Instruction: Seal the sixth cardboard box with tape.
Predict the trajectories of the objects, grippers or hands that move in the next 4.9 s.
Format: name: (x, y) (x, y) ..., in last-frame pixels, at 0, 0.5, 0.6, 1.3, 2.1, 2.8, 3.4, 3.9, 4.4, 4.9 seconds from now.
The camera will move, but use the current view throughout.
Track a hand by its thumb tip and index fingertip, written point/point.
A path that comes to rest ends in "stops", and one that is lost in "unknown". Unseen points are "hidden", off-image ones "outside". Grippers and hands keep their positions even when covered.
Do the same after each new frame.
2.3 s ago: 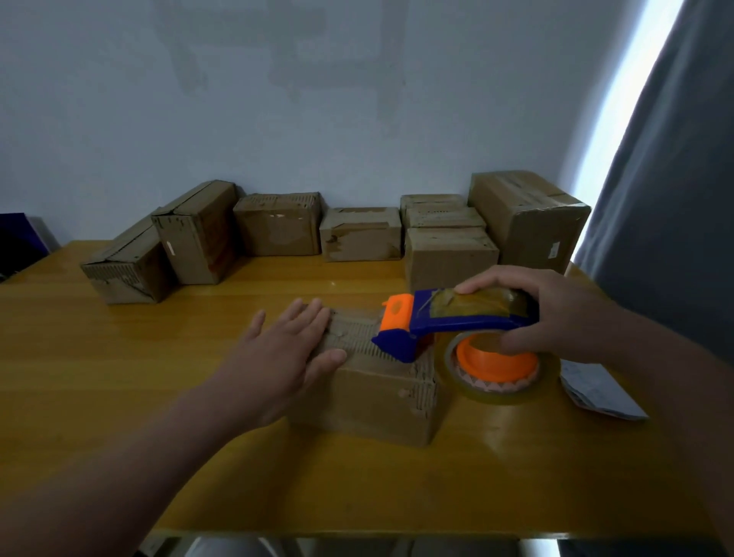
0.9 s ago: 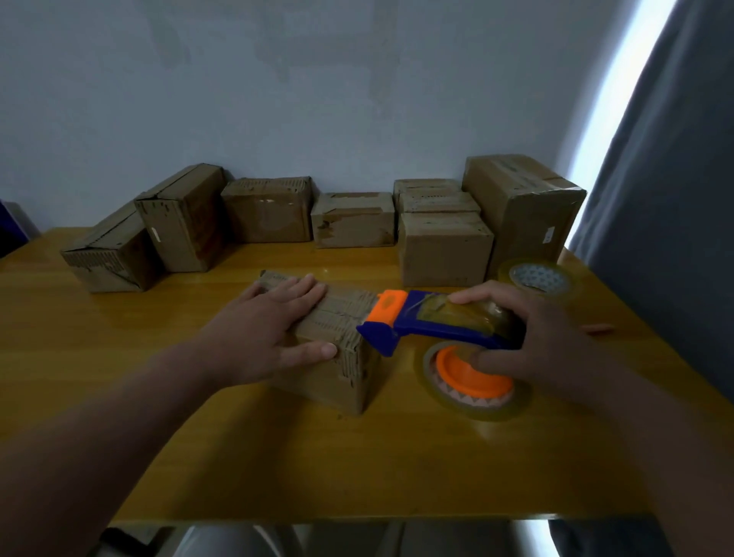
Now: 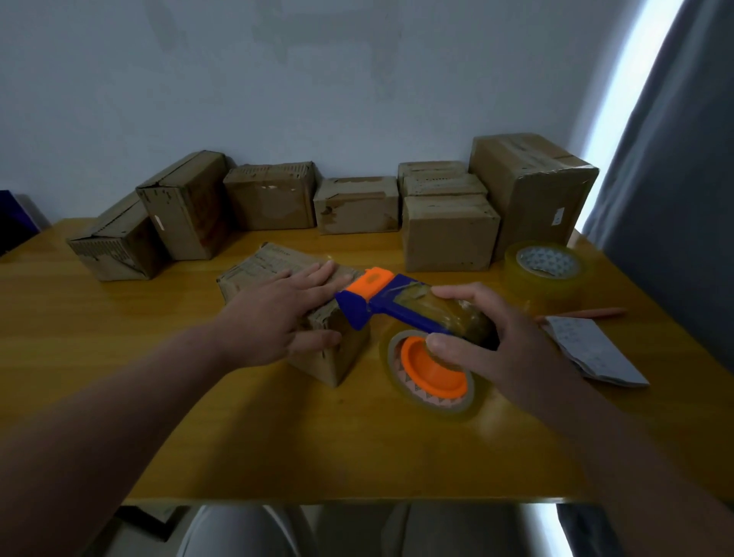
small cardboard box: (300, 312) (300, 311) (296, 311) (291, 311) (314, 299) (321, 303) (323, 304) (315, 310) stops
blue and orange tape dispenser with tape roll: (424, 333) (426, 347) (423, 342) (435, 358) (443, 319) (446, 319) (451, 318) (419, 272) (407, 283) (448, 294)
left hand: (343, 338)/(355, 268) (341, 338)/(356, 267) (341, 337)/(356, 268) (335, 335)/(355, 267) (353, 299)/(344, 247) (344, 332)/(354, 256) (338, 333)/(356, 263) (319, 218)/(334, 248) (322, 272)/(328, 276) (256, 288)/(255, 298)
right hand: (429, 346)/(426, 291) (406, 346)/(406, 302) (398, 333)/(401, 295) (411, 325)/(420, 325) (425, 313)/(459, 290) (434, 316)/(467, 290) (441, 315)/(466, 279) (425, 292)/(440, 226) (412, 306)/(420, 231) (454, 316)/(433, 236)

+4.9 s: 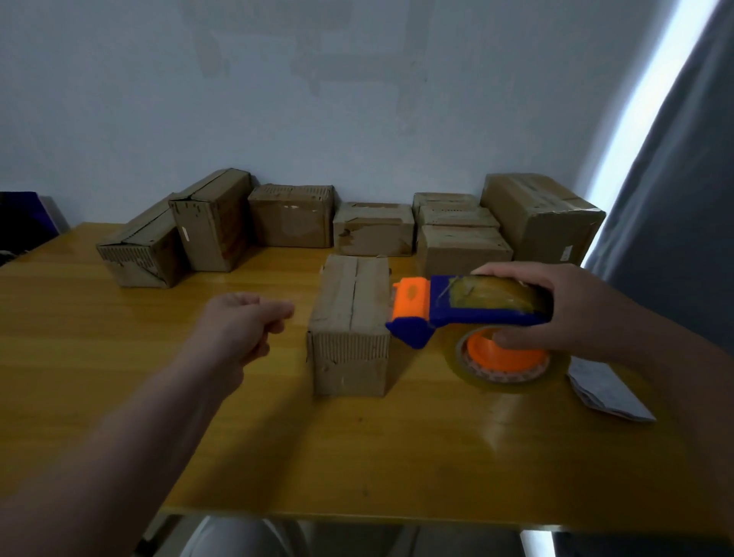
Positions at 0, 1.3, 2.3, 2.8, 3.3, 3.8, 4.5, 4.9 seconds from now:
small cardboard box: (350, 326) (350, 326) (340, 312) (339, 313) (338, 313) (337, 313) (343, 333) (350, 328)
blue and orange tape dispenser with tape roll: (479, 322) (457, 343) (446, 350) (433, 365) (437, 388) (469, 344) (454, 359) (454, 359)
left hand: (291, 304)/(289, 314) (289, 336)/(298, 348) (336, 339)/(359, 282) (338, 329)/(360, 282) (337, 330)/(360, 281) (320, 316)/(340, 289) (378, 247)/(379, 224) (392, 285)/(385, 256)
right hand: (486, 343)/(466, 268) (469, 362)/(454, 293) (450, 373)/(442, 293) (432, 374)/(409, 316) (426, 379)/(416, 342) (473, 343)/(467, 291) (403, 297)/(394, 262) (414, 287)/(402, 278)

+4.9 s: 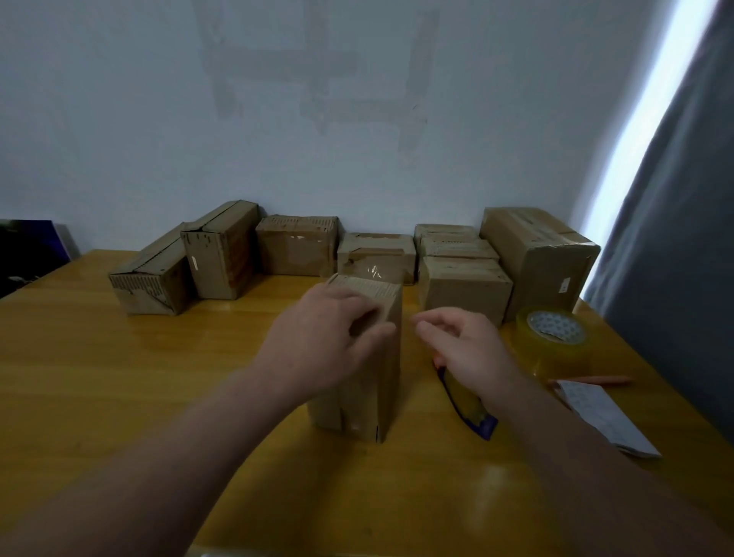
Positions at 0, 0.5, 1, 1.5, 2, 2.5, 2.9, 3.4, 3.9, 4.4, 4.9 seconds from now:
small cardboard box: (358, 362) (357, 366) (361, 366) (361, 367) (356, 374) (354, 374) (353, 373) (345, 345) (359, 366) (367, 371) (378, 374)
left hand: (398, 320)/(390, 290) (354, 355)/(369, 324) (360, 355)/(369, 333) (361, 355)/(369, 334) (348, 328)/(360, 331) (365, 310)/(346, 281) (370, 314)/(376, 278) (343, 286)/(351, 281) (339, 352)/(344, 342) (342, 384)/(341, 383) (346, 432)/(353, 342)
right hand: (417, 320)/(406, 311) (387, 314)/(378, 312) (383, 300)/(389, 333) (394, 287)/(411, 329) (401, 283)/(417, 334) (381, 286)/(369, 278) (384, 297)/(380, 270) (372, 288)/(359, 250) (360, 359)/(333, 340) (371, 412)/(371, 392) (377, 438)/(347, 349)

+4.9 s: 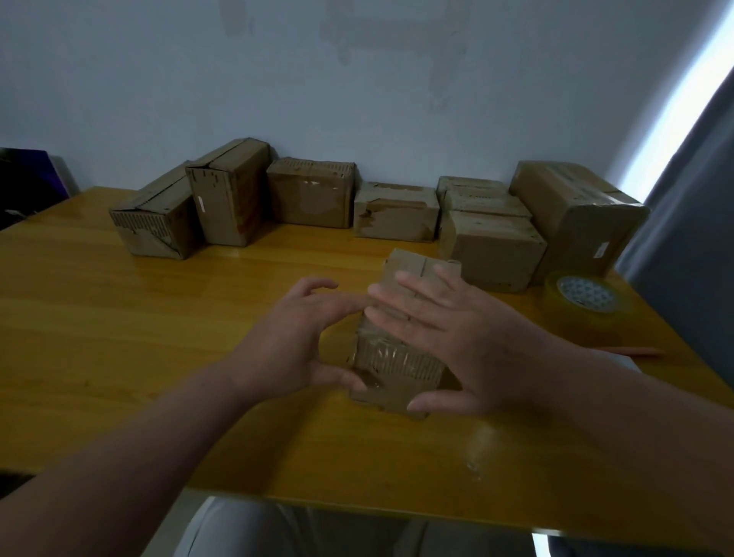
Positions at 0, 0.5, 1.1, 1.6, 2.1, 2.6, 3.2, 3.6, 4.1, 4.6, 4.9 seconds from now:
small cardboard box: (404, 331) (404, 325) (405, 328) (404, 327) (401, 326) (403, 326) (404, 329) (433, 329) (400, 329) (355, 336) (384, 339)
blue and orange tape dispenser with tape roll: (517, 338) (517, 338) (517, 338) (517, 338) (517, 338) (517, 338) (517, 338) (517, 338) (501, 346) (490, 327) (492, 330)
left hand: (370, 389)/(379, 295) (361, 384)/(378, 298) (356, 391)/(375, 296) (362, 396)/(379, 297) (365, 390)/(377, 294) (368, 387)/(376, 291) (395, 353)/(376, 289) (478, 304)/(399, 282) (450, 305)/(418, 277) (328, 318)/(392, 269) (346, 311)/(439, 288)
right hand: (402, 397)/(373, 302) (403, 406)/(363, 334) (404, 398)/(365, 327) (399, 389)/(368, 327) (394, 385)/(360, 324) (387, 390)/(355, 328) (426, 396)/(410, 369) (489, 333)/(498, 344) (487, 349)/(490, 309) (468, 300)/(490, 283) (476, 323)/(497, 299)

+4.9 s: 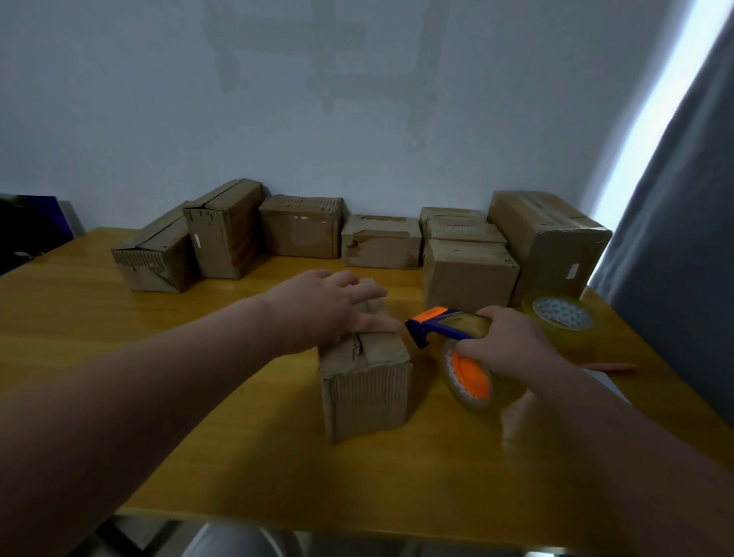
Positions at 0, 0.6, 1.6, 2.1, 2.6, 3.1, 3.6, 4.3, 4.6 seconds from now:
small cardboard box: (362, 362) (359, 362) (340, 366) stops
blue and orange tape dispenser with tape roll: (463, 350) (467, 351) (432, 375) (443, 373) (429, 375) (427, 383) stops
left hand: (327, 336)/(411, 312) (369, 375)/(382, 321) (337, 329)/(342, 339) (282, 332)/(274, 347) (286, 353)/(281, 375) (295, 360)/(297, 379) (277, 362)/(289, 359) (303, 373)/(321, 355) (303, 393)/(281, 337)
right hand: (451, 344)/(471, 321) (463, 348)/(488, 310) (438, 383)/(440, 299) (444, 374)/(424, 294) (436, 380)/(415, 308) (441, 396)/(426, 317) (439, 398)/(424, 318) stops

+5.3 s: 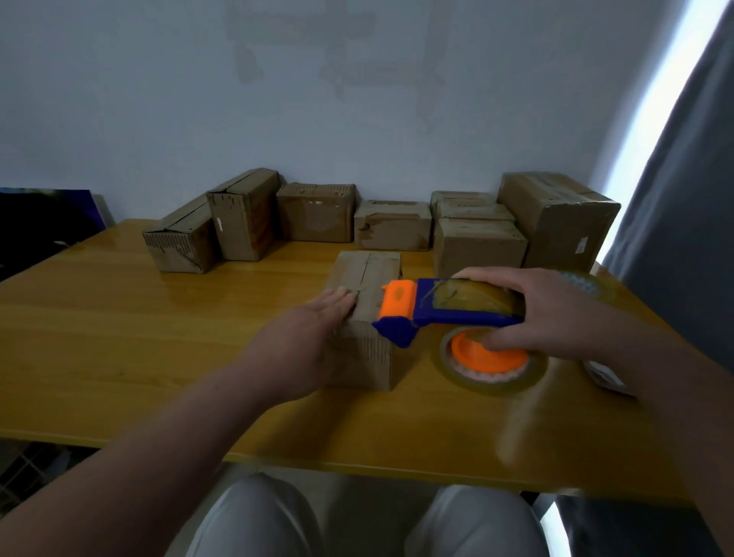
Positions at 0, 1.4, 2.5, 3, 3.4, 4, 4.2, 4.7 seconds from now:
small cardboard box: (364, 320) (356, 315) (352, 315) (352, 316) (336, 307) (346, 319) (348, 313) (346, 311)
blue and orange tape dispenser with tape roll: (464, 326) (469, 363) (455, 348) (469, 322) (459, 332) (462, 354) stops
left hand: (348, 354)/(362, 279) (345, 333)/(371, 279) (335, 324)/(370, 277) (337, 319)/(367, 278) (323, 251)/(338, 247) (358, 234)/(355, 220) (381, 265)/(371, 244) (344, 292)/(361, 251)
right hand: (472, 341)/(450, 270) (470, 377)/(450, 306) (442, 338)/(450, 338) (447, 294)/(470, 275) (473, 348)/(451, 307) (388, 286)/(385, 250) (393, 283)/(383, 257) (384, 256)/(396, 236)

